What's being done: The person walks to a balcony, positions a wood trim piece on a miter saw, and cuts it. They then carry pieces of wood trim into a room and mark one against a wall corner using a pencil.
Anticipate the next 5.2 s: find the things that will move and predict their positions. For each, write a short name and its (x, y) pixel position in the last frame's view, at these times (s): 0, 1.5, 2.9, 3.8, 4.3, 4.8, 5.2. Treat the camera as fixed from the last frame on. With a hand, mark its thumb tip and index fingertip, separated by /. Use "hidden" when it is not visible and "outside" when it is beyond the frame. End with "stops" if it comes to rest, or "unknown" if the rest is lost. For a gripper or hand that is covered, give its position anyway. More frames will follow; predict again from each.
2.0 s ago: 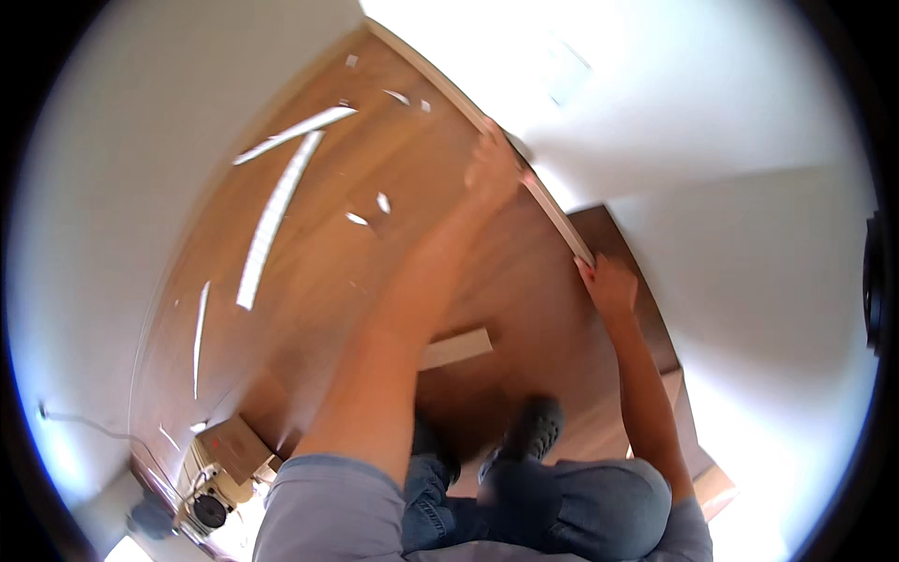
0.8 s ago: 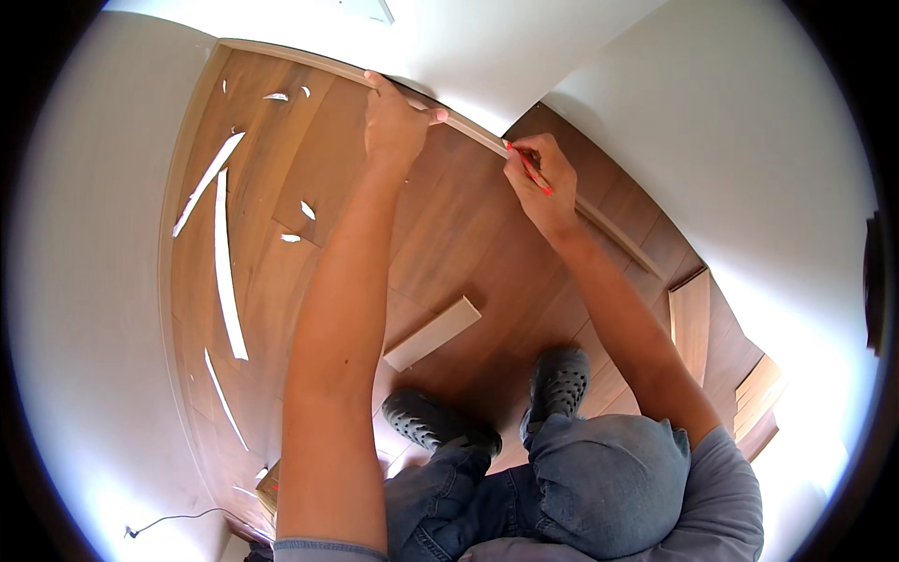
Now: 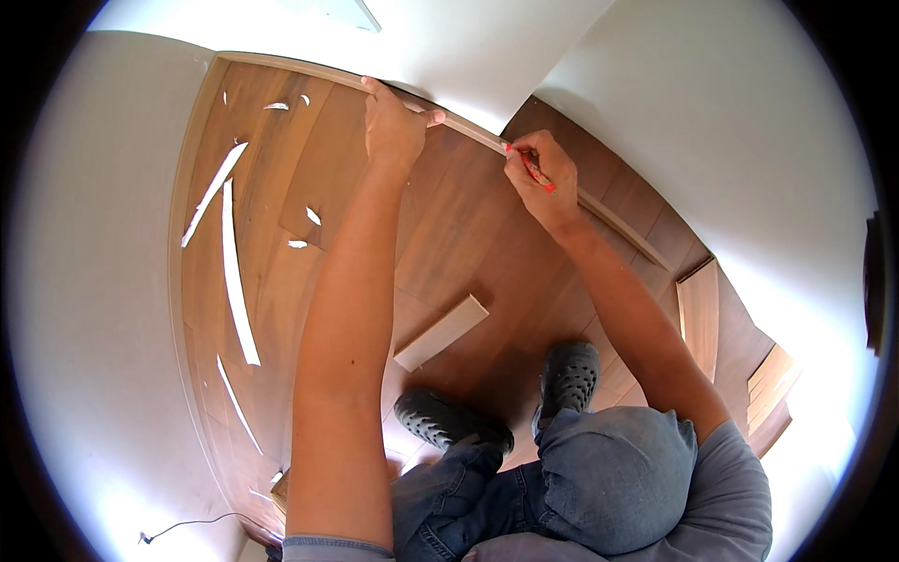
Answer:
long wood trim strip: (457, 122) (462, 174) (406, 349) (408, 288) (418, 269) (427, 275) (468, 181)
red pencil: (531, 167) (566, 245) hidden (452, 367) (532, 143) (506, 135) (519, 125)
short flat plank scrap: (441, 333) (445, 349) (456, 343) (439, 354) (494, 341) stops
left hand: (441, 112)/(362, 81) (431, 352)/(427, 337) (395, 378)/(392, 370) (383, 362)/(372, 359) (390, 366)/(379, 364) (414, 315)/(397, 314) (477, 182)/(457, 191)
right hand: (512, 152)/(519, 149) (562, 237)/(573, 233) (493, 243)/(484, 233) (456, 365)/(449, 340) (510, 155)/(520, 135) (499, 136)/(509, 120) (500, 136)/(512, 115)

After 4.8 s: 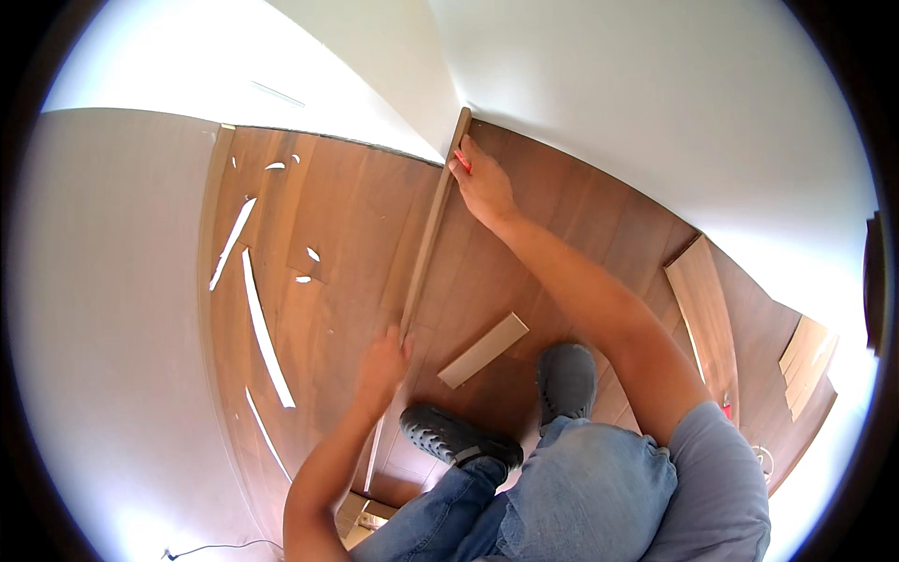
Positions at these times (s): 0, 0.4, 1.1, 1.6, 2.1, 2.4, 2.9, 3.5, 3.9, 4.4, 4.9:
long wood trim strip: (413, 295) (438, 207) (445, 206) (445, 203) (445, 202) (445, 202) (442, 206) (492, 415) outside outside outside
red pencil: (462, 160) (474, 148) (506, 161) (485, 159) (486, 159) (484, 160) (539, 293) hidden hidden hidden hidden
left hand: (411, 335)/(396, 336) (446, 207)/(431, 218) (450, 205)/(437, 218) (451, 205)/(438, 216) (450, 204)/(438, 216) (450, 205)/(437, 217) (457, 219)/(432, 216) (453, 433)/(454, 427) outside outside outside
right hand: (454, 162)/(464, 146) (456, 162)/(469, 141) (482, 156)/(481, 169) (460, 164)/(465, 161) (458, 162)/(466, 160) (460, 164)/(466, 162) (518, 292)/(522, 288) (688, 441)/(679, 440) outside outside outside

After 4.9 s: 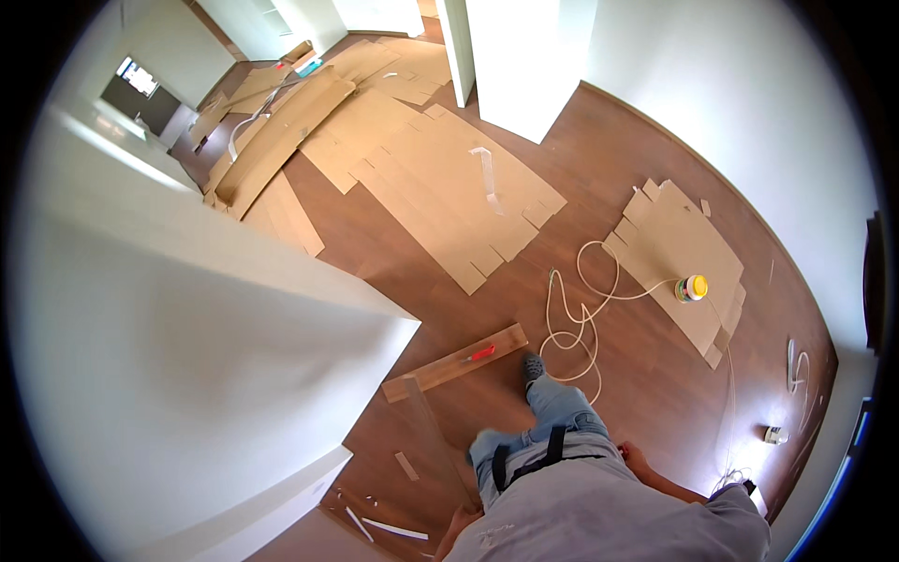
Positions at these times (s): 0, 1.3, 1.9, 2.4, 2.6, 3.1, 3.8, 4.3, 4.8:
long wood trim strip: (438, 457) (367, 185) (317, 98) (331, 53) (349, 42) (381, 12) outside outside outside
left hand: (485, 509)/(472, 505) (411, 178)/(412, 189) (346, 86)/(349, 96) (323, 55)/(327, 62) (331, 42)/(333, 49) (356, 8)/(357, 15) outside outside outside
right hand: (611, 455)/(613, 450) (457, 92)/(458, 95) (420, 29)/(424, 38) (385, 10)/(389, 14) (394, 12)/(399, 14) outside outside outside outside

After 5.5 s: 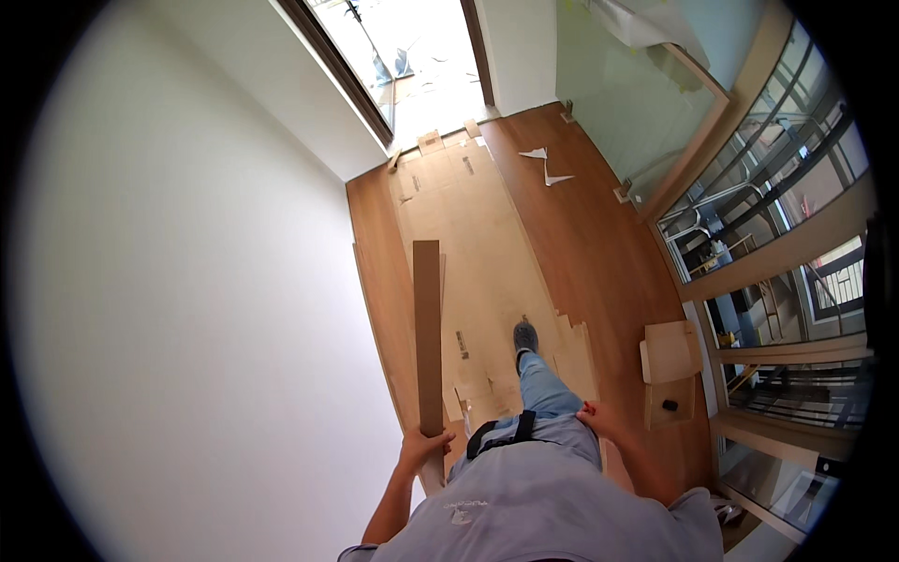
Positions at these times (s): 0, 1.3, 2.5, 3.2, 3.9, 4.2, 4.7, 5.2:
long wood trim strip: (430, 386) (330, 47) outside outside outside outside outside (565, 10)
red pencil: hidden hidden (467, 32) (484, 3) outside outside outside hidden
left hand: (452, 437)/(443, 434) (354, 54)/(348, 55) outside outside outside outside outside (564, 10)/(565, 11)
right hand: (577, 415)/(580, 417) (488, 126)/(485, 129) (463, 33)/(461, 35) (486, 2)/(484, 4) outside outside outside outside

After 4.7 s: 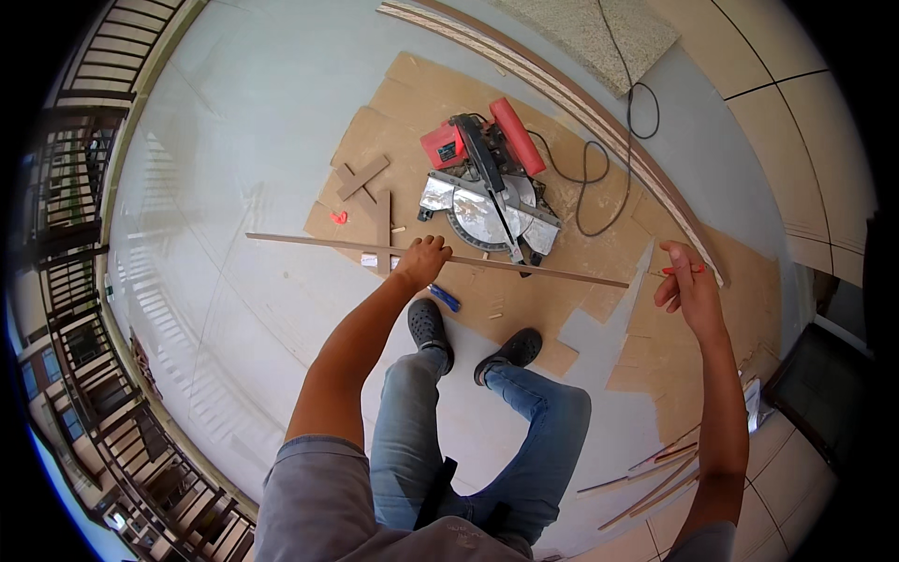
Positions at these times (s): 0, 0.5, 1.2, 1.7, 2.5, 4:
long wood trim strip: (438, 257) (470, 195) (464, 187) (471, 187) stops
red pencil: (684, 270) hidden hidden (555, 172) (563, 178) (568, 195)
red miter saw: (486, 183) (491, 175) (485, 186) (496, 194) (493, 195) (488, 205)
left hand: (438, 257)/(444, 252) (470, 201)/(479, 193) (468, 188)/(468, 180) stops
right hand: (673, 248)/(660, 249) (506, 93)/(517, 88) (509, 128)/(509, 118) (532, 173)/(536, 141) (540, 180)/(546, 147) (545, 177)/(548, 160)

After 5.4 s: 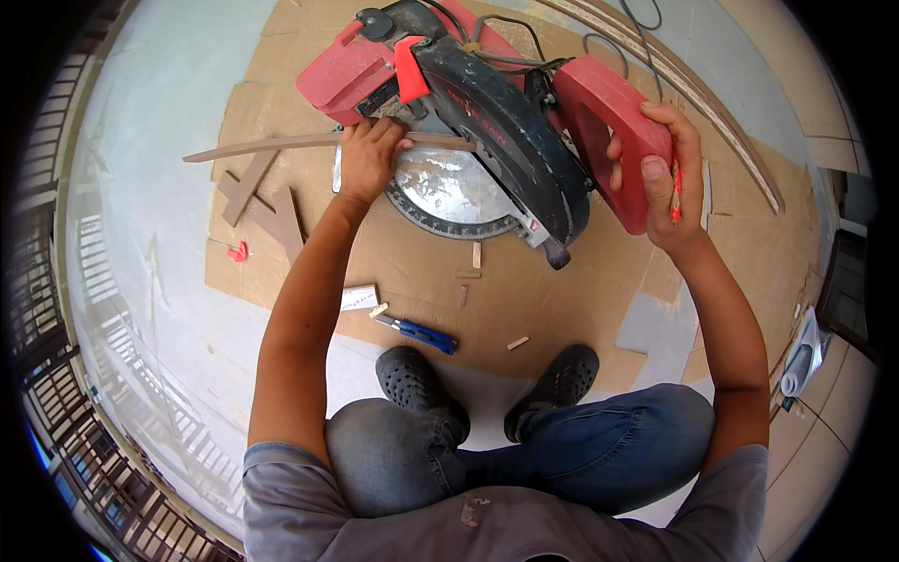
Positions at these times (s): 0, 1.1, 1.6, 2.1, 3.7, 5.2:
long wood trim strip: (334, 139) (314, 171) (269, 340) (316, 286) stops
red pencil: (676, 190) hidden (654, 183) (648, 297) (580, 253) (391, 226)
red miter saw: (471, 133) (462, 123) (448, 112) (448, 112) (463, 112) (502, 132)
short mitered wood trim piece: hidden (583, 168) (567, 163) (573, 237) (434, 141) (431, 139)
left hand: (410, 140)/(404, 131) (344, 191)/(369, 162) (325, 349)/(349, 328) (375, 306)/(390, 291) (379, 148)/(376, 132) (365, 140)/(366, 129)
right hand: (649, 160)/(640, 104) outside (640, 190)/(637, 160) (635, 295)/(635, 278) (555, 255)/(566, 247) (389, 206)/(371, 219)

